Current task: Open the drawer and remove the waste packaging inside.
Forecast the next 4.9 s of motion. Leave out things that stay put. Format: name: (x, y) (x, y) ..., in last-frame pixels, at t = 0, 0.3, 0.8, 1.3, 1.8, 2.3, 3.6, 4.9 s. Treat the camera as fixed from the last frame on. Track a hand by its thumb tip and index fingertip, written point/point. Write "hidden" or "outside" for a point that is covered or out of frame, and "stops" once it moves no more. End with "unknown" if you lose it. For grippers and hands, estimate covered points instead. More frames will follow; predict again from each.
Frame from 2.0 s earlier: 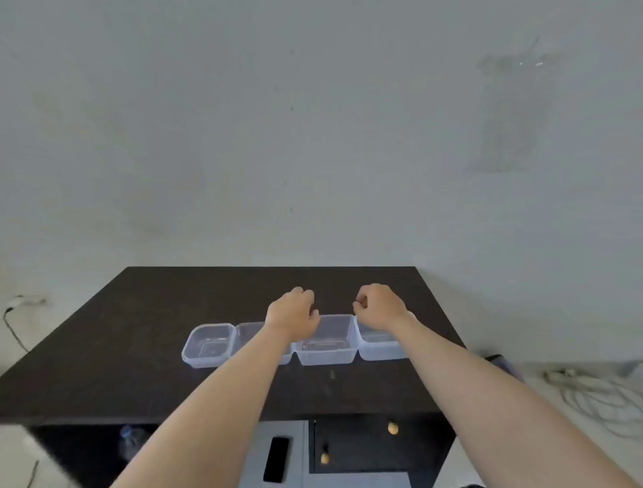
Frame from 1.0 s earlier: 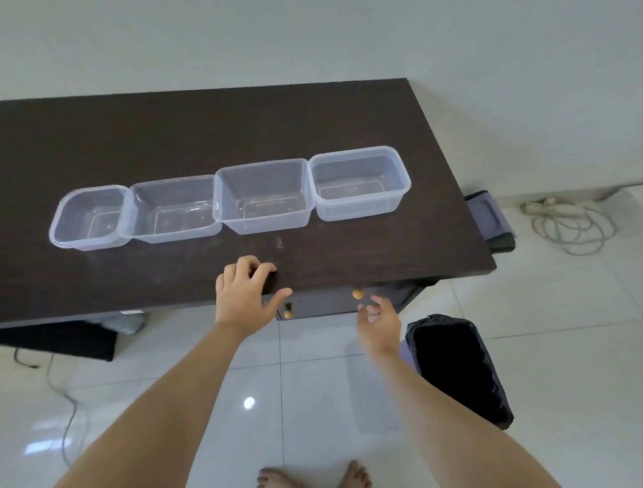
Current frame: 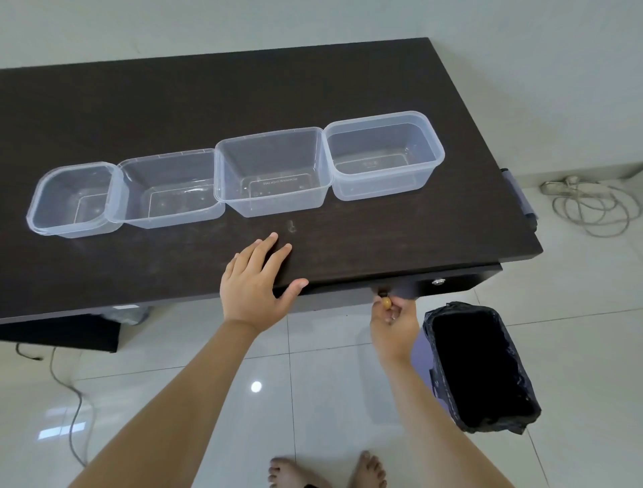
black desk drawer: (392, 285) (387, 305) (392, 321) (404, 343) (405, 351) (408, 355) (393, 361) (393, 361)
clear and purple plastic wrapper: hidden hidden (330, 330) (330, 330) (330, 330) (330, 330) (339, 322) (404, 301)
bunch of clear and purple wrappers: hidden (404, 309) (404, 309) (404, 309) (404, 309) (404, 309) (417, 355) (438, 332)
left hand: (300, 274)/(284, 247) (301, 275)/(284, 248) (325, 373)/(287, 340) (331, 423)/(290, 385) (332, 454)/(290, 413) (336, 469)/(293, 427) (403, 326)/(361, 292) (384, 321)/(389, 323)
right hand: (379, 299)/(387, 301) (387, 336)/(394, 339) (403, 383)/(406, 384) (410, 424)/(416, 424) (418, 451)/(423, 449) (422, 462)/(429, 458) (416, 367)/(425, 310) (460, 358)/(447, 344)

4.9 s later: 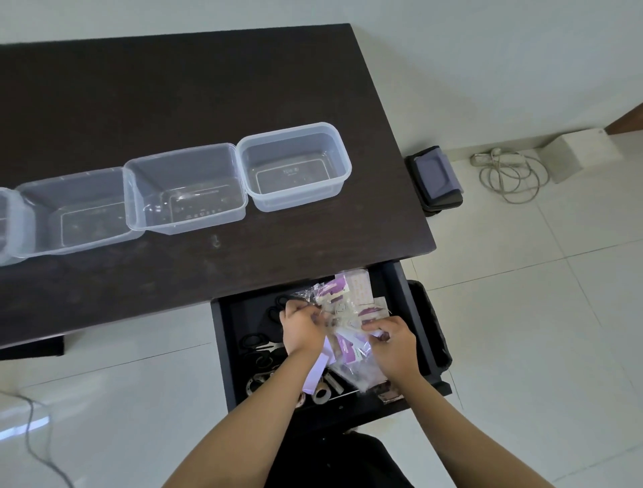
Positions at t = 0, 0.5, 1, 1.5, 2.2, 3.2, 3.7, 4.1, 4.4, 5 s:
clear and purple plastic wrapper: (323, 302) (325, 328) (507, 342) (537, 347) (433, 323) hidden hidden hidden hidden hidden
bunch of clear and purple wrappers: (362, 317) (411, 325) (567, 320) (555, 327) (442, 316) hidden hidden hidden hidden hidden
small clear packets with purple labels: (312, 302) (312, 302) (312, 302) (312, 302) (312, 302) (312, 302) (316, 304) (316, 304) (318, 306) (332, 303)
crinkled clear bags with purple label: (357, 360) (357, 360) (357, 360) (357, 360) (357, 360) (357, 360) (356, 348) (350, 351) (352, 349) (387, 322)
left hand: (313, 315)/(319, 315) (303, 323)/(306, 320) (421, 329)/(419, 328) (477, 352)/(463, 347) (424, 349)/(406, 338) (416, 341)/(410, 330) (328, 322)/(311, 297) (313, 314)/(310, 290) (310, 316)/(311, 299) (329, 326)/(331, 307)
right hand: (374, 341)/(363, 331) (390, 325)/(388, 316) (474, 305)/(476, 293) (494, 340)/(488, 323) (421, 341)/(418, 311) (452, 323)/(444, 312) (360, 348)/(370, 307) (349, 351)/(361, 304) (358, 346)/(359, 316) (393, 323)/(397, 293)

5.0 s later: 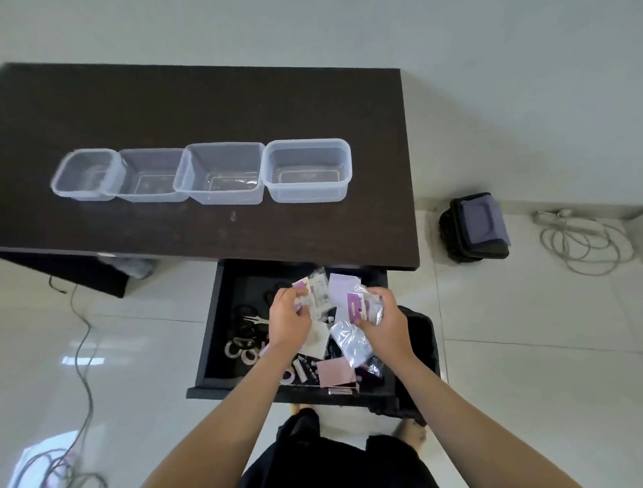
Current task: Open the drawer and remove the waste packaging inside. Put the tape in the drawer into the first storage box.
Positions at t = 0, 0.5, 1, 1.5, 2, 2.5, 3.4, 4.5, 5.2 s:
small clear packets with purple labels: (314, 294) (397, 324) (427, 356) (403, 372) (393, 362) (393, 362) hidden hidden hidden
crinkled clear bags with purple label: (357, 324) (458, 336) (457, 358) (432, 367) (405, 361) (405, 361) hidden hidden hidden
first pair of white-rimmed tape rolls: (240, 352) (240, 352) (240, 352) (240, 352) (240, 352) (240, 352) (240, 352) (252, 352) (254, 353)
left hand: (300, 306)/(306, 292) (411, 349)/(418, 334) (435, 377)/(437, 360) (409, 383)/(408, 371) (410, 380)/(389, 361) (442, 398)/(418, 377) (274, 360)/(268, 348) (247, 355)/(242, 348) (244, 355)/(244, 349)
right hand: (356, 320)/(366, 294) (474, 335)/(487, 310) (478, 364)/(484, 335) (447, 362)/(445, 338) (426, 368)/(439, 334) (452, 381)/(453, 353) (329, 340)/(321, 331) (284, 370)/(291, 363) (289, 377)/(289, 370)

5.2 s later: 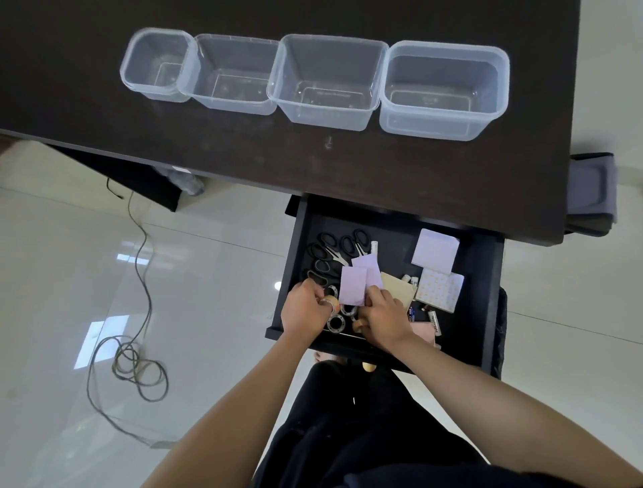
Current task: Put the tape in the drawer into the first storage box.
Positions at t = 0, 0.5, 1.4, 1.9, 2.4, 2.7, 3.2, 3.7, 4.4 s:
first pair of white-rimmed tape rolls: (329, 301) (328, 288) (143, 148) (136, 56) (172, 79) (159, 69) stops
first pair of orange tape rolls: (360, 323) (364, 306) (177, 164) (162, 60) (179, 67) (174, 72) stops
second pair of white-rimmed tape rolls: (336, 323) (336, 323) (336, 323) (336, 323) (336, 323) (336, 323) (336, 323) (336, 323) (332, 307)
second pair of orange tape rolls: hidden hidden hidden hidden hidden hidden hidden (317, 331) (354, 316)
left hand: (322, 303)/(322, 297) (323, 288)/(323, 280) (111, 152)/(123, 146) (98, 43)/(117, 43) (137, 59)/(154, 57) (118, 48)/(138, 44) (111, 165)/(129, 153) (240, 254)/(255, 245) (332, 311)/(334, 291)
right hand: (363, 332)/(362, 324) (366, 312)/(366, 312) (160, 175)/(161, 173) (136, 52)/(146, 57) (162, 63)/(156, 53) (158, 61)/(150, 44) (141, 169)/(134, 151) (285, 271)/(280, 260) (364, 325)/(351, 309)

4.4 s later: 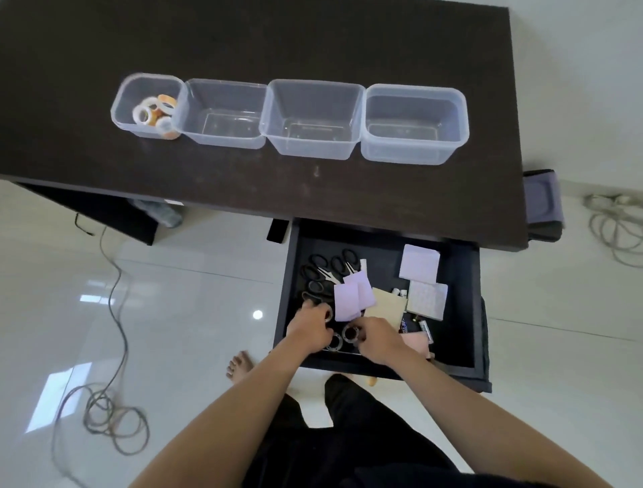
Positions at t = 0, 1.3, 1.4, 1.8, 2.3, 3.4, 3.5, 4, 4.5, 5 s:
second pair of white-rimmed tape rolls: (329, 327) (329, 329) (329, 328) (331, 325) (322, 314) (134, 136) (137, 118) (146, 112) stops
second pair of orange tape rolls: (352, 333) (351, 330) (352, 326) (356, 322) (341, 313) (158, 131) (156, 107) (162, 107) (169, 106) (169, 106)
left hand: (330, 331)/(329, 311) (318, 332)/(323, 325) (318, 330)/(324, 324) (322, 328)/(327, 324) (312, 315)/(320, 309) (116, 132)/(122, 123) (121, 115)/(126, 105) (123, 103)/(134, 89) (94, 163)/(105, 152) (151, 250)/(165, 242)
right hand: (362, 341)/(347, 326) (353, 330)/(359, 307) (353, 329)/(360, 308) (360, 325)/(359, 314) (346, 314)/(340, 306) (155, 133)/(145, 113) (154, 105)/(144, 86) (157, 91)/(149, 71) (125, 157)/(120, 141) (176, 259)/(182, 243)

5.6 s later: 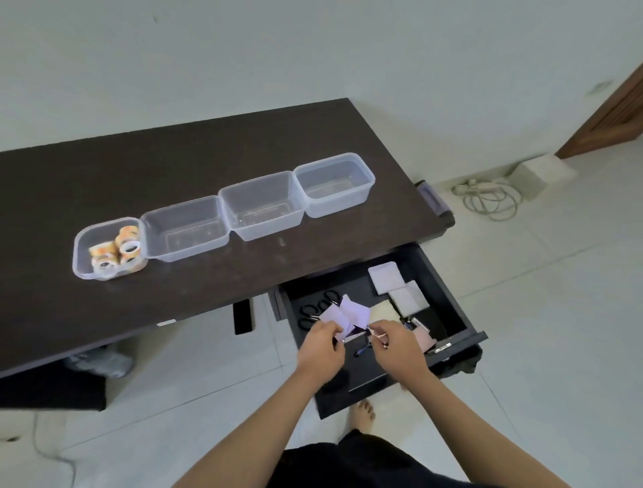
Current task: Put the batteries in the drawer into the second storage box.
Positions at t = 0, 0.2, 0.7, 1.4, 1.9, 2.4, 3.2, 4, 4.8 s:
pink sticky note pad: (423, 339) (420, 340) (413, 343) (413, 302) (404, 271) (413, 258) stops
pale yellow note pad: (384, 314) (384, 314) (388, 315) (376, 329) (369, 346) (376, 339) (376, 329) stops
lilac sticky note pad: (335, 321) (335, 321) (335, 321) (331, 323) (317, 326) stops
second lilac sticky note pad: (355, 312) (355, 312) (349, 307) (340, 312) (334, 325) stops
left hand: (338, 342)/(340, 332) (360, 333)/(354, 318) (385, 331)/(380, 303) (371, 353)/(365, 320) (356, 364)/(348, 339) (357, 342)/(352, 335) (347, 333)/(340, 317) (380, 343)/(381, 327) (394, 343)/(390, 316)
right hand: (374, 337)/(370, 327) (400, 331)/(396, 320) (416, 340)/(405, 333) (404, 315)/(400, 310) (404, 287)/(394, 284) (392, 323)/(385, 320) (378, 343)/(356, 314) (415, 324)/(412, 323) (421, 332)/(402, 312)

